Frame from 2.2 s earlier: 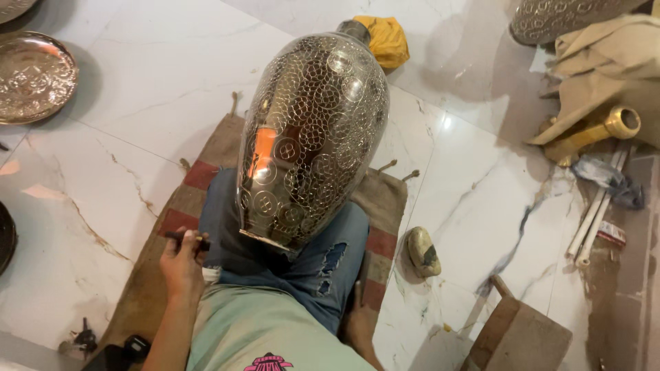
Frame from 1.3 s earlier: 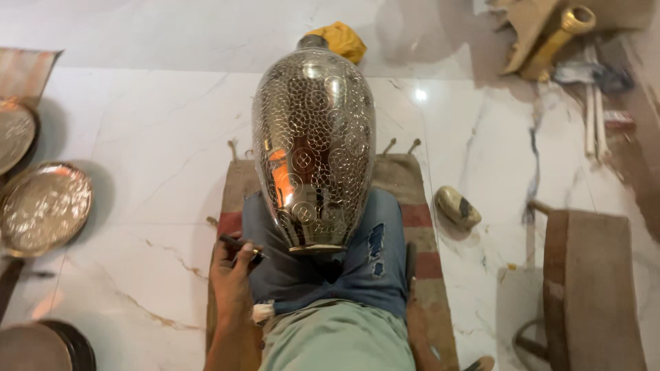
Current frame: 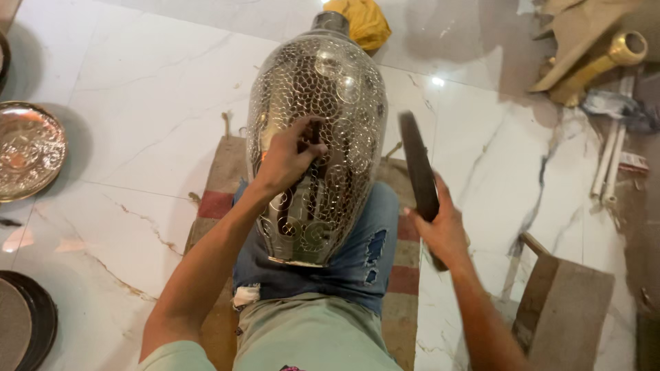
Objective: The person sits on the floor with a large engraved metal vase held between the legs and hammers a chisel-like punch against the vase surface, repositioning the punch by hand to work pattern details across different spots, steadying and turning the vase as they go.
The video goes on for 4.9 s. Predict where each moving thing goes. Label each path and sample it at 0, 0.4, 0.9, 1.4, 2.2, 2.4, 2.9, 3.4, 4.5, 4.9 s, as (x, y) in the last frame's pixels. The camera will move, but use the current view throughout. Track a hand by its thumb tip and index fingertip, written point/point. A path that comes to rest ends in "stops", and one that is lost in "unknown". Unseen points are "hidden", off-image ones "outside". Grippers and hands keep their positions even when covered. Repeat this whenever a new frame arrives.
small dark metal punch: (315, 133) (312, 137) (287, 156) (284, 167) (295, 153) (307, 149) (349, 167) (308, 143) (284, 174) (288, 173)
long dark wooden mallet stick: (423, 185) (387, 99) (330, 101) (362, 122) (407, 105) (421, 118) (395, 192) (413, 158) (403, 120) (369, 125)
left hand: (325, 146)/(324, 116) (322, 149)/(323, 126) (307, 155)/(298, 144) (303, 161)/(289, 157) (310, 155)/(301, 144) (317, 156)/(314, 145) (346, 176)/(357, 171) (322, 155)/(317, 132) (302, 168)/(291, 168) (306, 164)/(298, 158)
right hand: (406, 209)/(434, 169) (396, 138)/(376, 82) (361, 114)/(302, 83) (346, 144)/(290, 119) (384, 115)/(321, 86) (413, 125)/(368, 85) (399, 214)/(423, 181) (406, 168)/(383, 120) (371, 131)/(314, 106) (346, 135)/(278, 113)

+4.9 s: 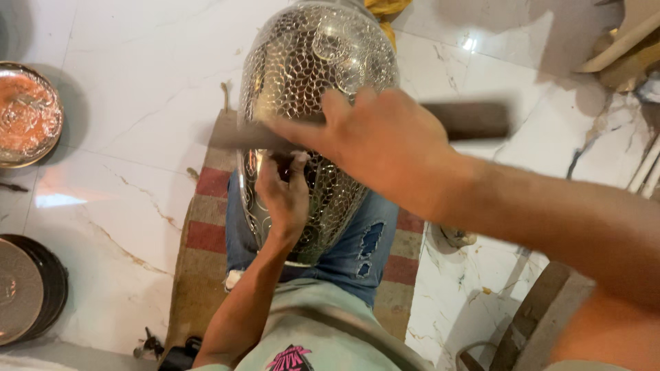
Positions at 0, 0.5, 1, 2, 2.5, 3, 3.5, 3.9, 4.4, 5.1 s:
small dark metal punch: (283, 163) (318, 136) (330, 117) (329, 136) (358, 165) (361, 184) (358, 187) (357, 162) (303, 144) (323, 132)
long dark wooden mallet stick: (366, 128) (400, 111) (413, 181) (411, 129) (434, 202) (389, 222) (385, 222) (387, 204) (409, 158) (418, 132)
left hand: (303, 154)/(293, 146) (323, 149)/(332, 136) (343, 131)/(349, 113) (335, 151)/(343, 132) (349, 170)/(366, 168) (344, 193)/(361, 192) (340, 193)/(356, 192) (351, 164)/(370, 161) (322, 147)/(309, 126) (328, 143)/(334, 124)
right hand: (341, 134)/(262, 108) (418, 144)/(393, 86) (399, 211)/(427, 167) (411, 151)/(424, 91) (391, 213)/(426, 193) (360, 233)/(397, 221) (374, 228)/(394, 227) (377, 225)/(405, 200) (413, 172)/(402, 120) (409, 139)/(392, 90)

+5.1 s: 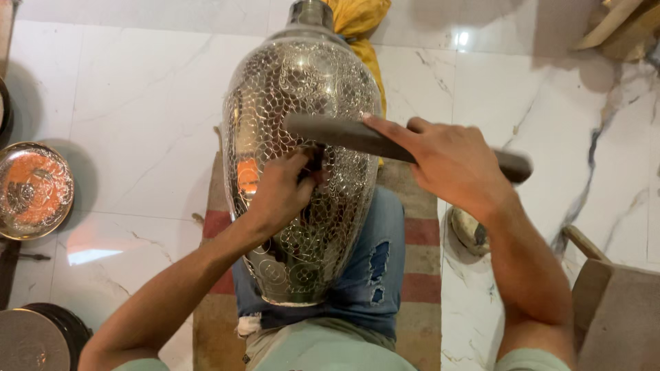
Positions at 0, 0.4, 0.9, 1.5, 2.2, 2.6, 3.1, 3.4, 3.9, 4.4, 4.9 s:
small dark metal punch: (312, 160) (345, 169) (359, 209) (361, 195) (347, 170) (299, 149) (283, 167) (300, 158) (345, 166) (364, 166) (358, 178)
long dark wooden mallet stick: (408, 145) (412, 177) (403, 248) (399, 224) (444, 182) (411, 172) (367, 80) (405, 114) (406, 176) (404, 219) (417, 217)
left hand: (320, 170)/(323, 150) (342, 182)/(355, 166) (345, 217)/(350, 216) (345, 208)/(364, 203) (340, 186)/(357, 168) (321, 159)/(312, 144) (305, 167)/(292, 155) (313, 165)/(309, 148) (343, 179)/(352, 165) (354, 186)/(373, 175) (349, 190)/(358, 186)
right hand: (401, 154)/(373, 108) (406, 193)/(419, 152) (388, 244)/(419, 236) (381, 247)/(412, 223) (406, 207)/(435, 170) (409, 193)/(418, 137) (365, 126)/(338, 48) (405, 133)/(353, 80) (406, 187)/(420, 145) (386, 244)/(410, 219) (391, 228)/(411, 215)

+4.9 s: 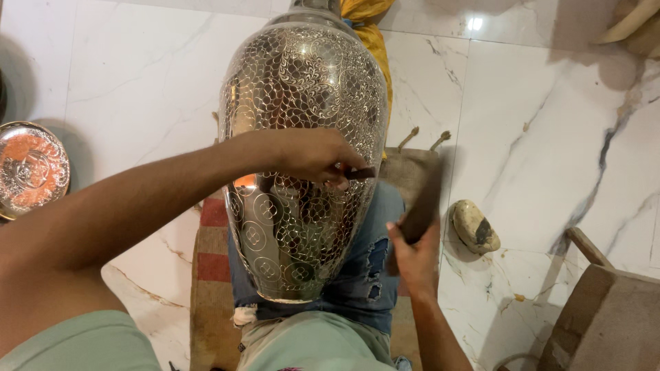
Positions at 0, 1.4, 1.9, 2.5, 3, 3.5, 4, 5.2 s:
small dark metal punch: (359, 173) (351, 146) (351, 156) (366, 193) (355, 171) (305, 158) (295, 166) (359, 190)
long dark wooden mallet stick: (418, 214) (413, 173) (424, 180) (396, 224) (441, 199) (399, 150) (420, 131) (435, 225)
left hand: (349, 186)/(359, 181) (340, 162)/(352, 145) (341, 168)/(359, 157) (349, 205)/(365, 199) (347, 183)/(355, 178) (324, 168)/(313, 151) (313, 170)/(300, 154) (346, 203)/(358, 194)
right hand: (391, 224)/(412, 212) (405, 193)/(423, 145) (406, 208)/(431, 170) (382, 248)/(409, 224) (397, 217)/(421, 193) (412, 172)/(401, 116) (408, 132)/(349, 100) (398, 232)/(417, 225)

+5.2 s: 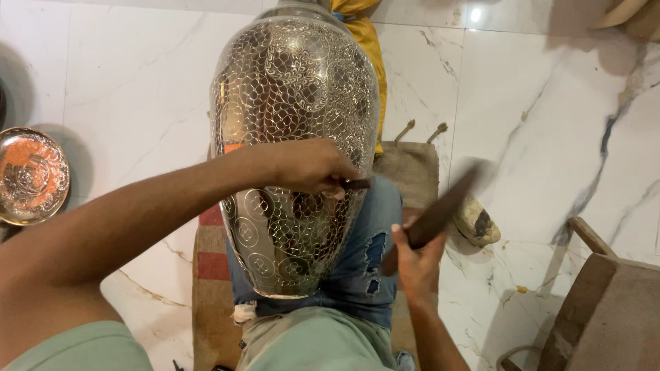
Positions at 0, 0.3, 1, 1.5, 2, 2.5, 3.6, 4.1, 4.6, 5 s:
small dark metal punch: (355, 184) (352, 146) (354, 166) (299, 140) (278, 165) (297, 149) (332, 129) (212, 246) (183, 200) (280, 150)
long dark wooden mallet stick: (433, 218) (390, 221) (429, 205) (414, 130) (331, 93) (372, 101) (406, 201) (406, 243) (449, 224) (424, 203)
left hand: (341, 198)/(354, 189) (349, 165)/(366, 146) (346, 174)/(359, 171) (315, 146)/(305, 134) (299, 161)/(283, 155) (310, 159)/(307, 143) (340, 138)/(352, 126) (214, 225)/(214, 226) (189, 187)/(182, 177) (306, 169)/(298, 133)
right hand: (396, 226)/(415, 219) (374, 241)/(399, 208) (393, 217)/(433, 188) (423, 151)/(390, 99) (354, 119)/(319, 42) (406, 121)/(358, 81) (390, 227)/(417, 189) (390, 256)/(427, 223) (395, 252)/(417, 233) (389, 238)/(418, 215)

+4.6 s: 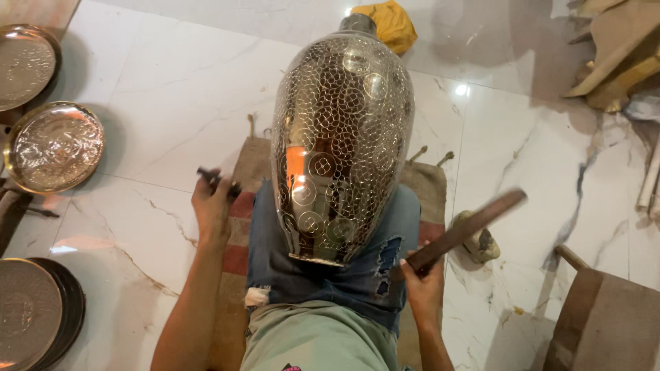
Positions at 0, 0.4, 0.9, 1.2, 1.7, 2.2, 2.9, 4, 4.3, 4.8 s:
small dark metal punch: (218, 181) (328, 138) (373, 153) (375, 158) (360, 148) (323, 163) (319, 177) (330, 156) (338, 152) (336, 135)
long dark wooden mallet stick: (456, 236) (437, 210) (432, 191) (461, 179) (429, 127) (367, 109) (385, 134) (355, 105) (388, 124) (406, 119)
left hand: (228, 169)/(220, 161) (349, 156)/(344, 127) (372, 174)/(391, 148) (372, 176)/(393, 157) (363, 160)/(379, 134) (337, 167)/(327, 150) (336, 170)/(324, 171) (344, 160)/(336, 147) (348, 161)/(346, 149) (348, 144)/(349, 122)
right hand: (404, 260)/(425, 244) (403, 241)/(431, 221) (414, 226)/(443, 187) (435, 212)/(475, 177) (421, 170)/(432, 118) (403, 119)/(343, 89) (390, 140)/(325, 123) (409, 132)/(362, 96) (404, 143)/(370, 99) (417, 159)/(418, 105)

